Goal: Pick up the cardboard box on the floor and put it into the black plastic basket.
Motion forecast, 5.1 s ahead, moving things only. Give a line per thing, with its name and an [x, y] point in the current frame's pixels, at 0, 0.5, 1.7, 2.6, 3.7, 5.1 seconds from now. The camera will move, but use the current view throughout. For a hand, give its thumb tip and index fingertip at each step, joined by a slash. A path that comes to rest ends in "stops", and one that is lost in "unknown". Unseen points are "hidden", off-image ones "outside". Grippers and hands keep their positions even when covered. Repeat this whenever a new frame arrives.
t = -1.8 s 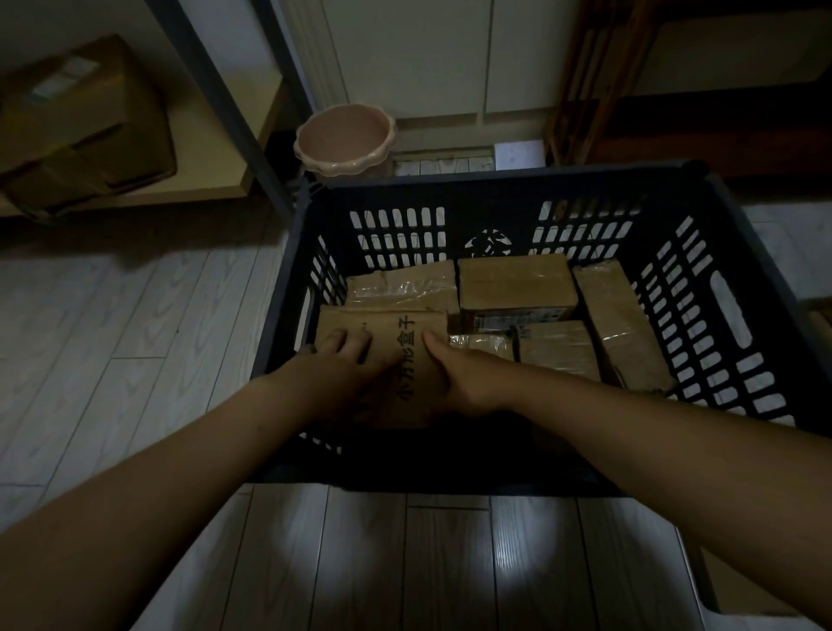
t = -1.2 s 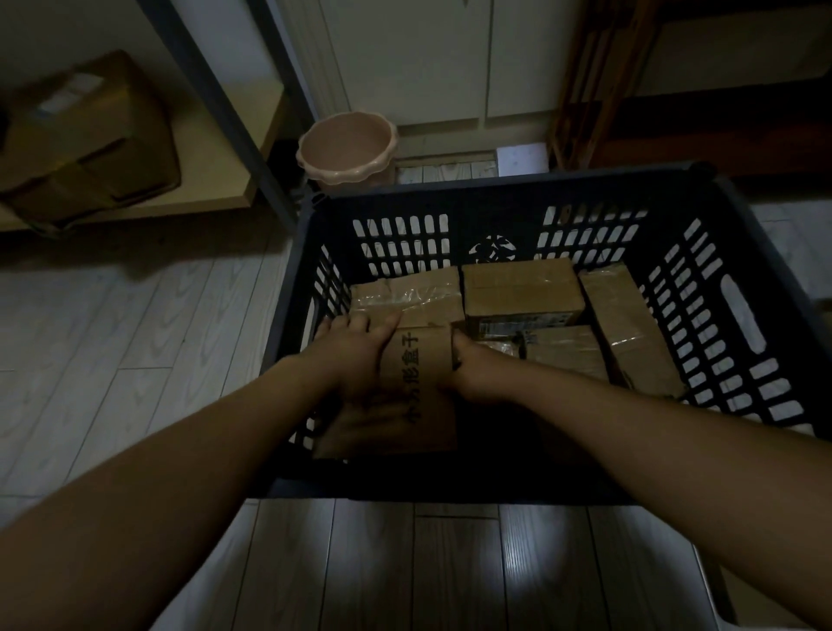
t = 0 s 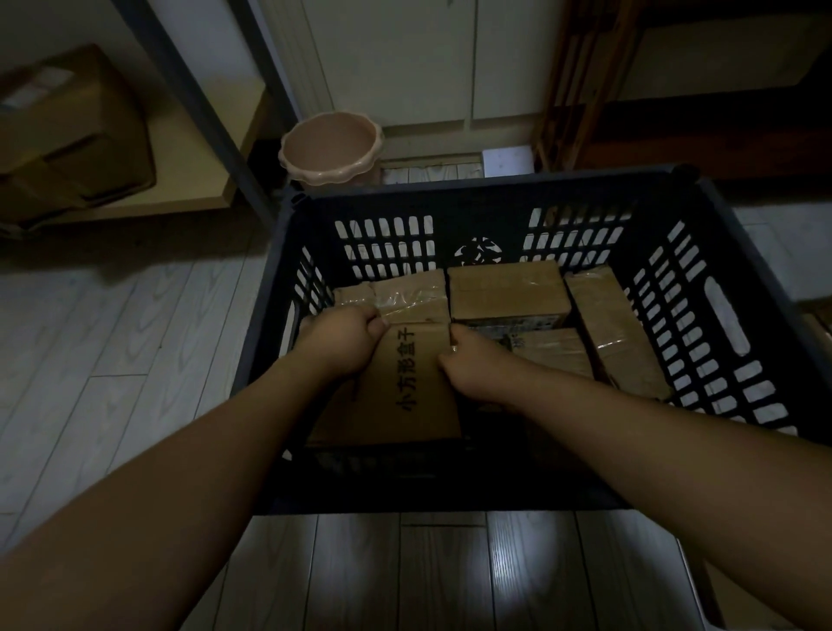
square cardboard box with black Chinese print: [387, 393] [407, 306] [614, 269] [639, 273] stops
left hand: [385, 312]/[383, 327] [407, 223]/[401, 230] [617, 318]/[579, 233] unknown
right hand: [439, 350]/[426, 338] [463, 254]/[461, 229] [616, 276]/[618, 233] unknown

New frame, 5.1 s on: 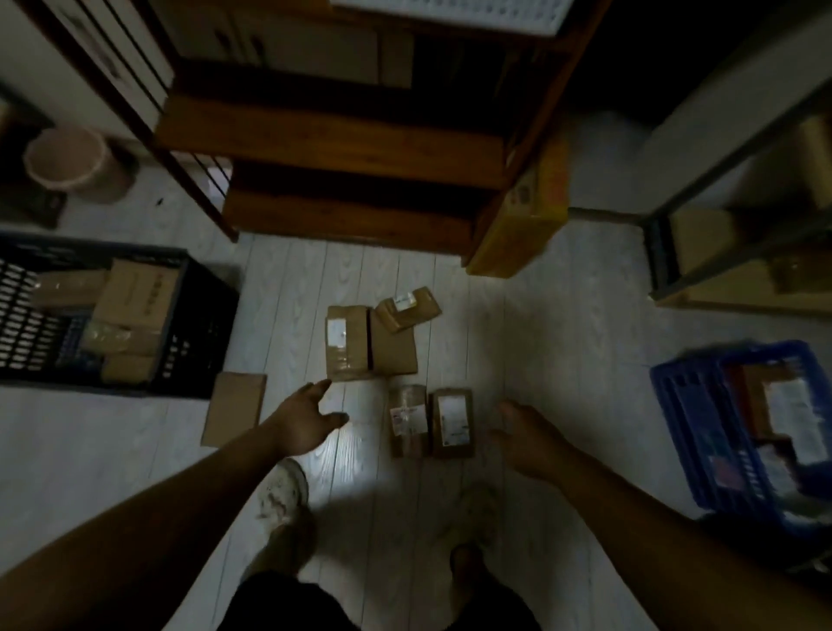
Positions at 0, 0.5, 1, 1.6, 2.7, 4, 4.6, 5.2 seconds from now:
cardboard box with yellow and red tape: [451, 422] [451, 422] [452, 421] [428, 404] hidden outside outside outside
left hand: [349, 411]/[326, 373] [409, 421]/[393, 404] [444, 418]/[441, 410] [416, 404]/[412, 372] unknown
right hand: [488, 429]/[489, 401] [460, 426]/[465, 405] [455, 422]/[458, 416] [440, 404]/[444, 388] unknown

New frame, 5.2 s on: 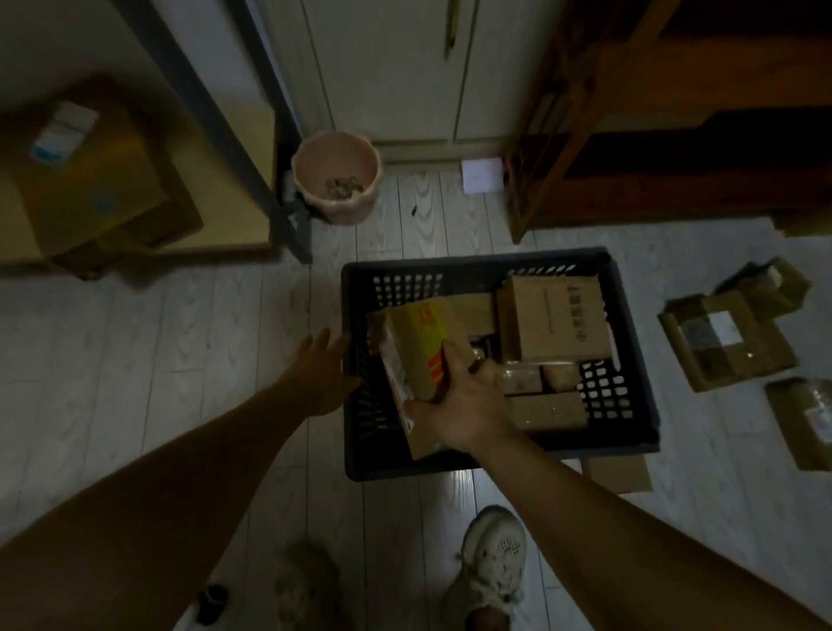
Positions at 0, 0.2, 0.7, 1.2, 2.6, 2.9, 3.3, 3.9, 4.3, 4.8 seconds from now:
cardboard box with yellow and red tape: [420, 371] [405, 377] [395, 364] [388, 389] [398, 392] stops
left hand: [362, 374]/[347, 324] [363, 351]/[351, 320] [365, 364]/[344, 327] [366, 364]/[346, 328] unknown
right hand: [400, 401]/[451, 333] [390, 406]/[430, 350] [375, 396]/[408, 354] [380, 422]/[400, 388] unknown

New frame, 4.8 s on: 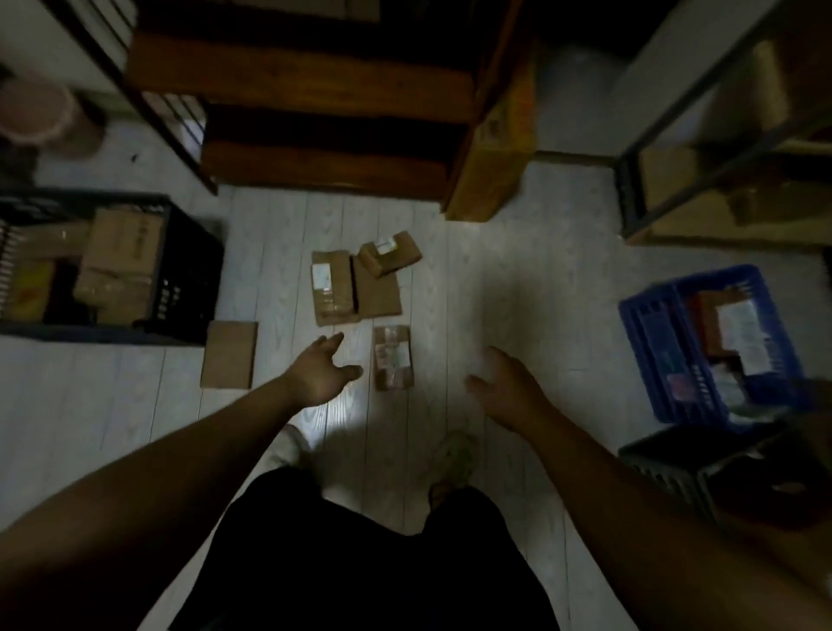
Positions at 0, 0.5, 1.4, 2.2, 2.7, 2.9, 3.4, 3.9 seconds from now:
taped cardboard box with red-stamped label: [393, 358] [393, 358] [394, 324] [382, 261] [232, 85] hidden hidden hidden
left hand: [364, 363]/[340, 328] [391, 371]/[373, 353] [389, 322]/[386, 313] [355, 256]/[351, 234] [144, 108]/outside unknown
right hand: [460, 373]/[483, 342] [418, 361]/[433, 343] [398, 318]/[403, 310] [399, 254]/[400, 234] [291, 16]/outside unknown

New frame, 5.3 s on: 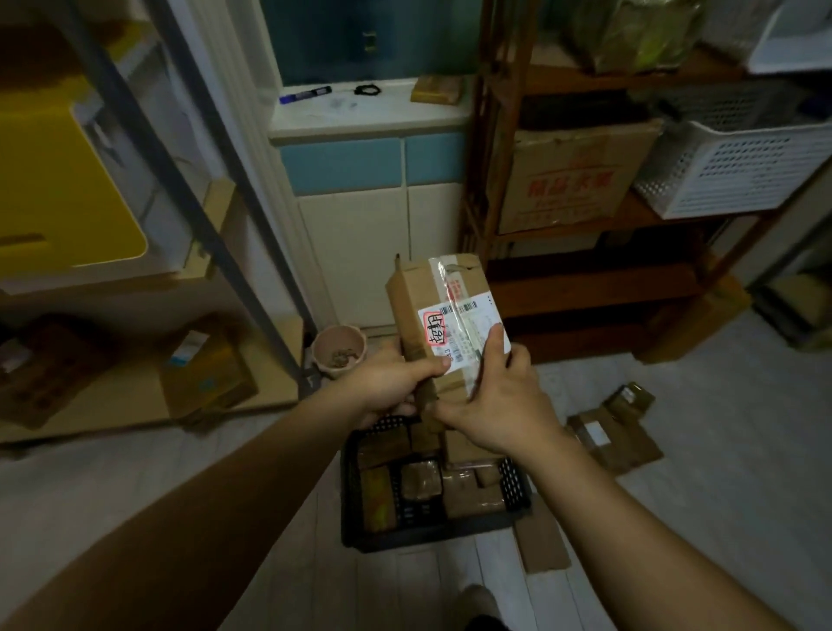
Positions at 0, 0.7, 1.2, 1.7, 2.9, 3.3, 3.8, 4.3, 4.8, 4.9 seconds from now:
taped cardboard box with red-stamped label: [450, 332] [414, 435] [408, 476] [407, 483] [414, 489] stops
left hand: [448, 362]/[444, 351] [367, 443]/[353, 425] [366, 475]/[340, 454] [365, 475]/[339, 454] [388, 477]/[356, 434] [531, 511]/[489, 444] outside/[795, 452] [808, 420]/[749, 384] [747, 398]/[689, 382] [731, 413]/[676, 400]
right hand: [423, 400]/[495, 316] [398, 459]/[429, 419] [393, 507]/[415, 468] [399, 511]/[417, 475] [472, 477]/[486, 439] [638, 545]/[651, 481] outside outside outside/[828, 378] [807, 404]/[788, 381]

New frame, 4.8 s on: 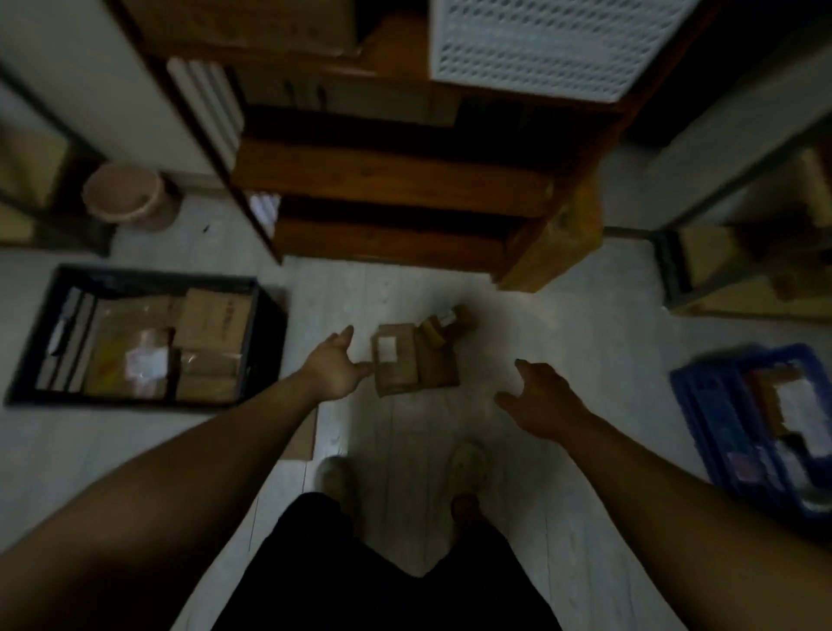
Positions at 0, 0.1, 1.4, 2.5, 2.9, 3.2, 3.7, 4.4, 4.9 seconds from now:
creased long cardboard box with white label: [395, 356] [395, 356] [397, 340] [358, 237] [269, 296] outside hidden outside outside
left hand: [378, 359]/[345, 322] [376, 369]/[341, 339] [400, 351]/[399, 341] [352, 267]/[320, 236] [199, 502]/[176, 318] unknown
right hand: [492, 393]/[518, 356] [478, 379]/[495, 347] [409, 338]/[414, 331] [372, 253]/[382, 213] [311, 348]/[321, 285] unknown

